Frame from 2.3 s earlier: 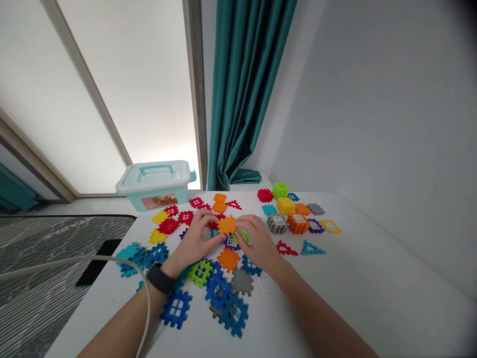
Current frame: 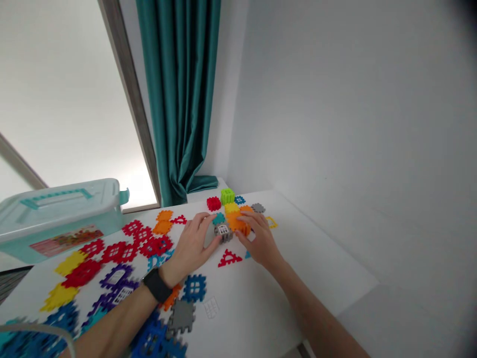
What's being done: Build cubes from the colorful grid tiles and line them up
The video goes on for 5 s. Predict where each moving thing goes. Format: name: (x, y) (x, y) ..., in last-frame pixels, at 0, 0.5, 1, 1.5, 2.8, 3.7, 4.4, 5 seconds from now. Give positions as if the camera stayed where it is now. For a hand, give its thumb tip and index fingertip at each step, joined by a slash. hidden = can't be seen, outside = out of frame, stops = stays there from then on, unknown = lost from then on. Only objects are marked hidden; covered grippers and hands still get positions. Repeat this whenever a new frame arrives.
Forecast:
orange solid tile: (236, 220) (250, 203) (247, 208) stops
left hand: (218, 236)/(218, 218) (213, 233)/(216, 220) (212, 236)/(215, 223) (212, 235)/(215, 223) (212, 237)/(216, 225) (213, 233)/(216, 230) (159, 248)/(163, 247) (110, 271)/(117, 270)
right hand: (239, 230)/(237, 220) (253, 208)/(251, 202) (251, 214)/(248, 209) (251, 215)/(248, 211) (250, 216)/(247, 212) (239, 222)/(234, 220) (187, 240)/(181, 241) (141, 289)/(130, 286)

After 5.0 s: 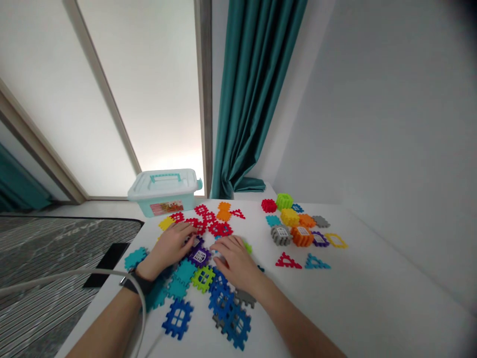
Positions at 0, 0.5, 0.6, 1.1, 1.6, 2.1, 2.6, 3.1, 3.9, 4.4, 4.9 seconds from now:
purple tile with white window: hidden (195, 242) (197, 241) (197, 241) (207, 238) (212, 241) (215, 239) (217, 240) (218, 239) (215, 241) (215, 247)
left hand: (195, 236)/(197, 237) (187, 245)/(194, 243) (188, 248)/(194, 245) (191, 250)/(192, 249) (203, 248)/(207, 227) (210, 251)/(213, 229) (207, 248)/(210, 230) (206, 247)/(209, 235) (211, 241)/(210, 244) (211, 240)/(209, 248) (213, 242)/(212, 249)
right hand: (215, 257)/(209, 252) (211, 270)/(199, 267) (214, 266)/(205, 265) (218, 263)/(211, 262) (223, 252)/(216, 244) (221, 253)/(215, 237) (224, 250)/(217, 238) (227, 248)/(217, 237) (225, 243)/(221, 238) (224, 251)/(215, 236) (223, 256)/(213, 238)

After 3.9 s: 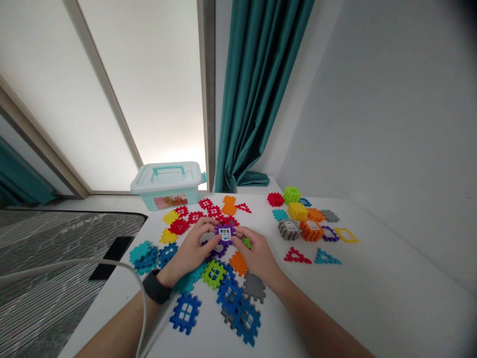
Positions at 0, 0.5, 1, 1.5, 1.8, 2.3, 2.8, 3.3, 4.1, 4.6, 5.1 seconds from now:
left hand: (219, 235)/(218, 238) (218, 234)/(216, 242) (220, 237)/(220, 243) (221, 239)/(222, 235) (222, 245)/(221, 227) (217, 244)/(221, 226) (215, 236)/(216, 236) (213, 234)/(215, 234) (220, 246)/(222, 228) stops
right hand: (233, 237)/(229, 232) (232, 246)/(223, 230) (231, 250)/(220, 232) (230, 250)/(224, 238) (234, 243)/(230, 233) stops

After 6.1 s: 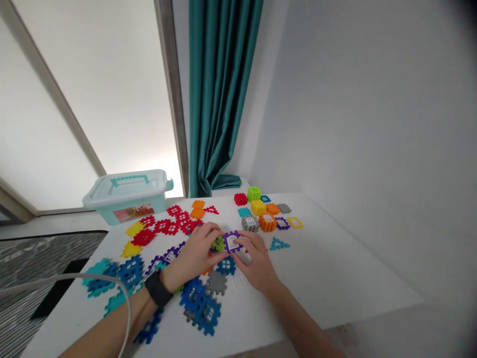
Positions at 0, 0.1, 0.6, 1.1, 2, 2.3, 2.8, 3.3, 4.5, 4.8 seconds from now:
purple tile with white window: (233, 242) (243, 243) (285, 233) (284, 222) stops
left hand: (226, 254)/(226, 238) (236, 254)/(236, 238) (260, 241)/(266, 234) (265, 236)/(271, 231) (266, 235)/(273, 232) (266, 236)/(272, 232) (266, 237)/(271, 233) (260, 234)/(264, 230) (164, 289)/(175, 261) (159, 324)/(172, 278)
right hand: (236, 252)/(233, 243) (246, 253)/(243, 244) (287, 242)/(286, 235) (289, 229)/(286, 222) (284, 229)/(284, 225) (284, 229)/(284, 225) (287, 228)/(286, 224) (285, 233)/(280, 226) (195, 281)/(186, 271) (190, 321)/(178, 297)

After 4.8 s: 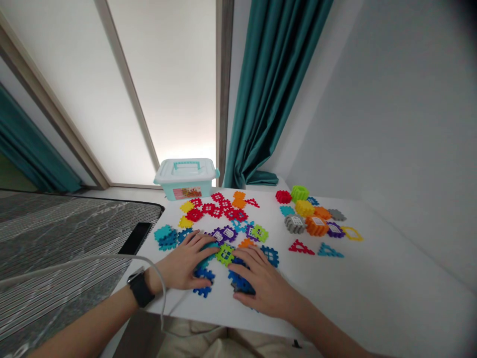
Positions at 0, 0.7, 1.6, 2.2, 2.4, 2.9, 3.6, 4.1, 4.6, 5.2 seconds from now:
teal solid tile: (209, 250) (215, 236) (214, 232) (213, 229) (213, 226) (224, 228) (238, 222) (241, 219) (242, 221) (229, 228)
lime green window tile: (226, 255) (228, 236) (229, 235) (227, 231) (225, 229) (224, 239) (221, 249) stops
blue window tile: (203, 282) (216, 260) stops
left hand: (212, 286)/(222, 253) (221, 245)/(228, 230) (206, 238)/(217, 230) (208, 235)/(216, 227) (210, 231)/(215, 223) (221, 232)/(220, 220) (226, 230)/(225, 231) (224, 228)/(221, 231) (225, 236)/(225, 224) (227, 240)/(226, 221)
right hand: (237, 293)/(228, 270) (237, 250)/(231, 243) (237, 236)/(230, 236) (237, 236)/(230, 235) (237, 236)/(229, 234) (232, 240)/(228, 228) (238, 224)/(239, 230) (247, 217)/(248, 224) (242, 222)/(241, 218) (236, 234)/(231, 221)

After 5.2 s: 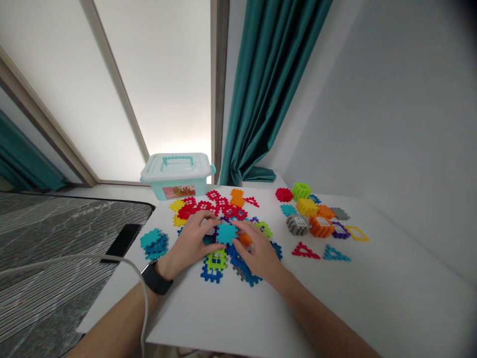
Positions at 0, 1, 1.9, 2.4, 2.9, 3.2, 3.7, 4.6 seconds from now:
left hand: (224, 246)/(223, 225) (224, 245)/(222, 224) (216, 236)/(222, 222) (220, 237)/(221, 226) (221, 239)/(223, 219) (222, 246)/(225, 225) stops
right hand: (235, 239)/(228, 225) (237, 241)/(230, 229) (239, 239)/(230, 230) (238, 237)/(233, 222) (241, 234)/(233, 229) (241, 236)/(231, 231) (241, 230)/(235, 224) (235, 243)/(230, 229)

